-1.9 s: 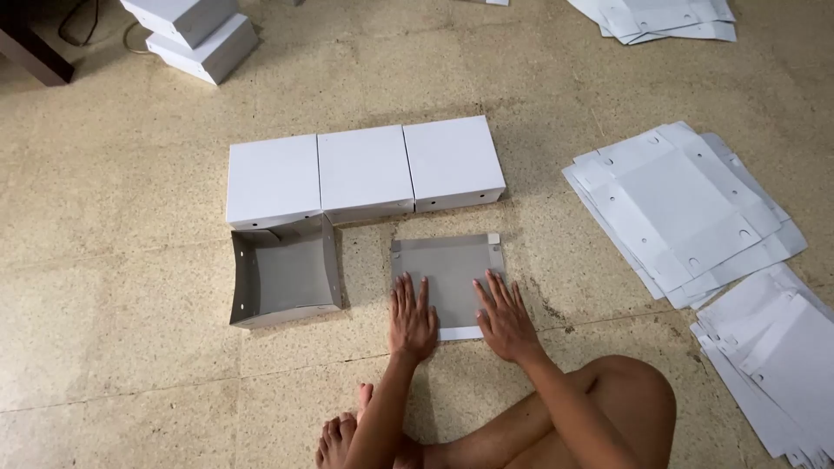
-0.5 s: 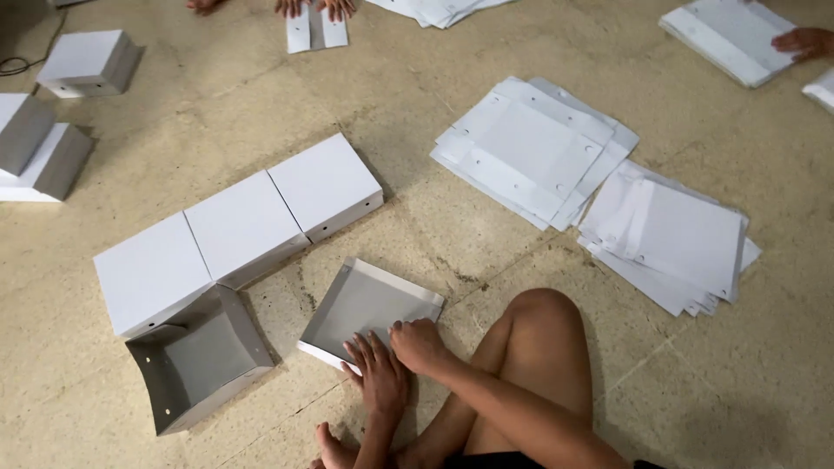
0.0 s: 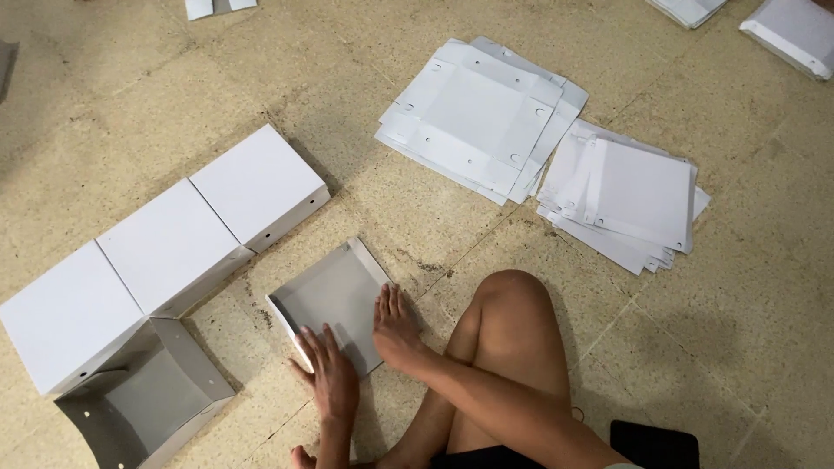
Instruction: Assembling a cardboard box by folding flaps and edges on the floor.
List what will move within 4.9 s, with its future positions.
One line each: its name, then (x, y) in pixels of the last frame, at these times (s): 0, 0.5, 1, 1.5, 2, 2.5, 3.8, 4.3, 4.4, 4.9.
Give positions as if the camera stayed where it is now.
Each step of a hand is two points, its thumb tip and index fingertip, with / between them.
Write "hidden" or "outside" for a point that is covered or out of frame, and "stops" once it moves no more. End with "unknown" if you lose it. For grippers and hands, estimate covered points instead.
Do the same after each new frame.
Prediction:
shallow gray and white cardboard lid: (334, 307) (350, 300) (338, 296) (335, 297) (334, 297) (335, 298) (333, 295) (329, 294) stops
left hand: (333, 368)/(323, 328) (344, 370)/(345, 330) (359, 365)/(348, 333) (355, 374)/(336, 360) (338, 374)/(335, 363) (338, 373)/(334, 366) (333, 361)/(328, 353) (334, 356)/(329, 340) (340, 358)/(344, 347) (356, 361)/(345, 335)
right hand: (384, 330)/(378, 300) (390, 350)/(387, 324) (394, 316)/(388, 292) (418, 316)/(382, 295) (416, 287)/(394, 281) (413, 290)/(402, 286) (392, 289)/(398, 281) (389, 289)/(384, 280) (388, 291)/(388, 287) (379, 306)/(378, 290)

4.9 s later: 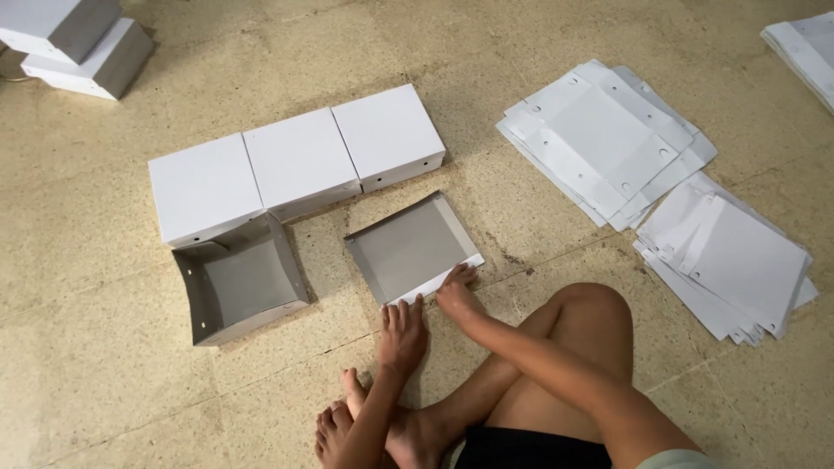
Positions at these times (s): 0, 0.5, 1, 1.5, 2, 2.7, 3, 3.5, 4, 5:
shallow gray and white cardboard lid: (414, 251) (416, 250) (417, 248) (414, 248) (421, 262) (407, 277) (403, 279) (406, 262) (405, 254) (411, 256)
left hand: (418, 325)/(417, 298) (420, 328)/(420, 294) (425, 325)/(421, 291) (426, 324)/(417, 291) (416, 326)/(420, 313) (447, 347)/(446, 333) (444, 347)/(444, 335) (418, 328)/(410, 314) (400, 325)/(400, 304) (400, 324)/(399, 299)
right hand: (455, 285)/(460, 270) (449, 290)/(458, 276) (447, 224)/(438, 250) (427, 237)/(421, 247) (489, 283)/(490, 271) (454, 305)/(454, 308) (452, 317)/(445, 309) (455, 301)/(451, 284) (477, 279)/(475, 256) (476, 277)/(479, 276)

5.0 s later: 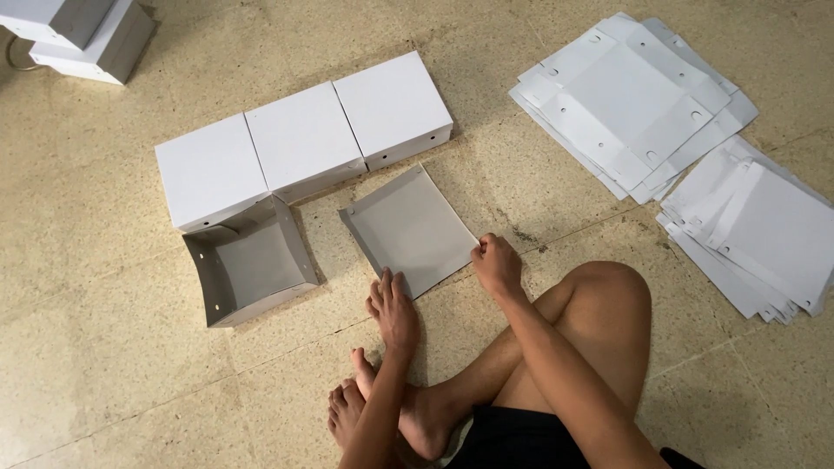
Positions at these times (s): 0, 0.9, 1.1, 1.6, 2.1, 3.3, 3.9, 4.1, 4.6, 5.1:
shallow gray and white cardboard lid: (409, 233) (413, 230) (416, 230) (410, 224) (412, 222) (426, 226) (405, 235) stops
left hand: (403, 301)/(400, 277) (391, 287)/(384, 275) (395, 288)/(388, 276) (410, 288)/(386, 269) (398, 287)/(395, 276) (407, 302)/(412, 289) (423, 310)/(428, 291) stops
right hand: (476, 250)/(480, 249) (474, 245)/(476, 245) (476, 247)/(480, 248) (458, 267)/(466, 229) (466, 252)/(466, 236) (485, 259)/(485, 263) (474, 243)/(463, 233) (470, 243)/(464, 207) (471, 242)/(467, 218) (469, 245)/(466, 220)

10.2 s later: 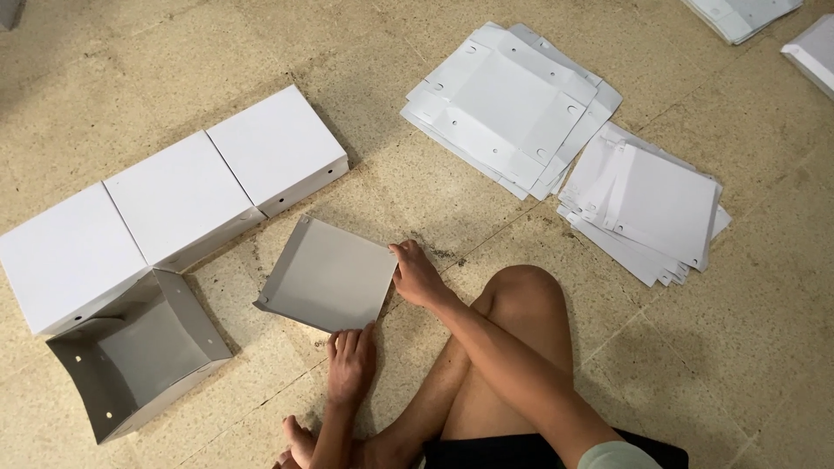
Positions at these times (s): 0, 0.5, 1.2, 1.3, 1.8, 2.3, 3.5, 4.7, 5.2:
right hand: (398, 272)/(391, 246) (388, 289)/(409, 244) (369, 330)/(379, 315) (376, 331)/(379, 319) (384, 341)/(386, 322) (387, 346)/(385, 324) (383, 340)/(383, 331) (385, 320)/(385, 326) (385, 319)/(387, 331)

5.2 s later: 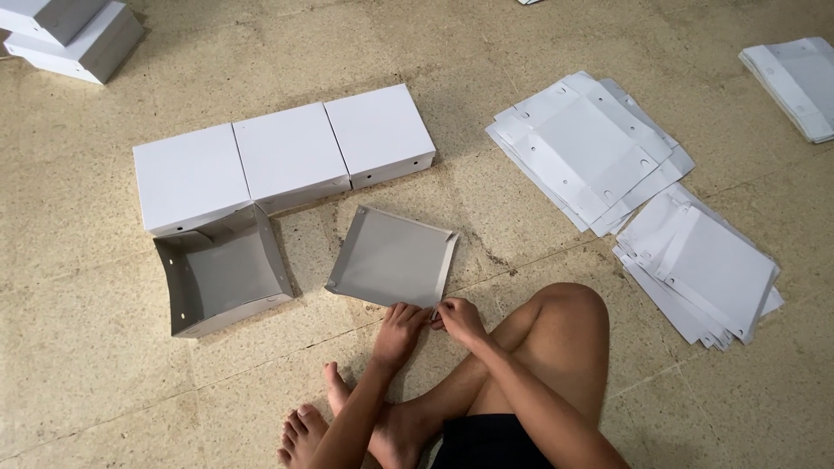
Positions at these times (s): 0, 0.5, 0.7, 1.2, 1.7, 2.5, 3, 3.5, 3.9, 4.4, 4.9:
left hand: (432, 320)/(429, 313) (428, 319)/(424, 311) (427, 317)/(425, 311) (426, 312)/(425, 310) (433, 298)/(433, 299) (428, 296)/(430, 301) (426, 299)/(430, 302) (426, 306)/(428, 305) (424, 306)/(427, 306) (419, 304)/(427, 300) (429, 314)/(423, 304)
right hand: (437, 307)/(434, 320) (430, 313)/(433, 317) (432, 316)/(435, 315) (431, 312)/(431, 313) (443, 295)/(437, 302) (439, 299)/(434, 305) (436, 303)/(435, 304) (433, 306)/(434, 307) (430, 308)/(433, 306) (429, 314)/(429, 309) (429, 320)/(428, 312)

